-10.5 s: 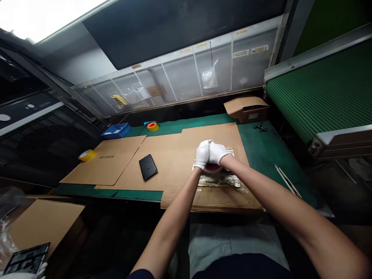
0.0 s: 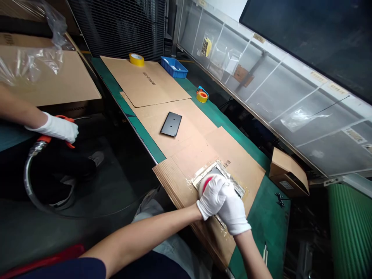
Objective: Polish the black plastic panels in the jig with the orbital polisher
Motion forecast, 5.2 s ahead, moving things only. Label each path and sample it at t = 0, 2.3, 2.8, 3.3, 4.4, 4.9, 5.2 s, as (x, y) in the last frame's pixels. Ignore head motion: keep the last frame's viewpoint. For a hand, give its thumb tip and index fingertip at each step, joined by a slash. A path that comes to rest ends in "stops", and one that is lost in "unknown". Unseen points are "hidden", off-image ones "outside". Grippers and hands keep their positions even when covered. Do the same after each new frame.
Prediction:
orbital polisher with red and white pad: (212, 188) (217, 181) (225, 187) (215, 186) (225, 190) (224, 190) (238, 192)
left hand: (227, 181)/(233, 184) (225, 161)/(228, 164) (242, 176)/(246, 182) (226, 172)/(231, 175) (237, 171)/(239, 174) (232, 167)/(237, 172) (248, 174)/(251, 176)

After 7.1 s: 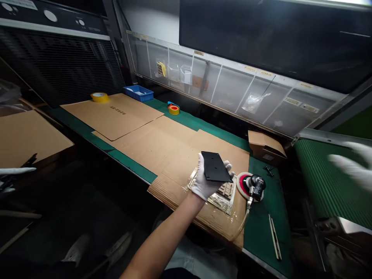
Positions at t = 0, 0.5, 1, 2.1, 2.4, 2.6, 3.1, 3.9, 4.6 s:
black plastic panel: (216, 167) (179, 149) (146, 150) (155, 155) stops
black plastic panel: hidden hidden (299, 164) (207, 232) (207, 239) outside (205, 274) outside outside
utility knife: (274, 236) (274, 236) (274, 236) (277, 232) (261, 234) (244, 237) (242, 242) (230, 267) (227, 270)
left hand: (206, 153)/(225, 159) (170, 138)/(182, 141) (154, 148)/(137, 149) (209, 210)/(214, 214) (217, 240)/(217, 231) outside (214, 232)/(209, 214) (200, 235)/(201, 228) (197, 236)/(201, 226)

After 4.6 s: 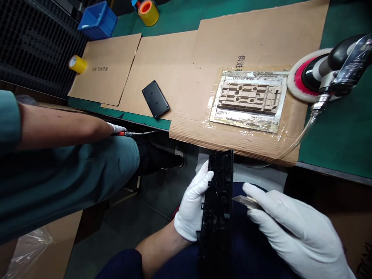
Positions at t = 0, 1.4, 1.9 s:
black plastic panel: (217, 213) (223, 185) (222, 125)
utility knife: (259, 207) outside outside
left hand: (213, 174)/(221, 159) (207, 142)/(217, 133) (212, 93)/(216, 84)

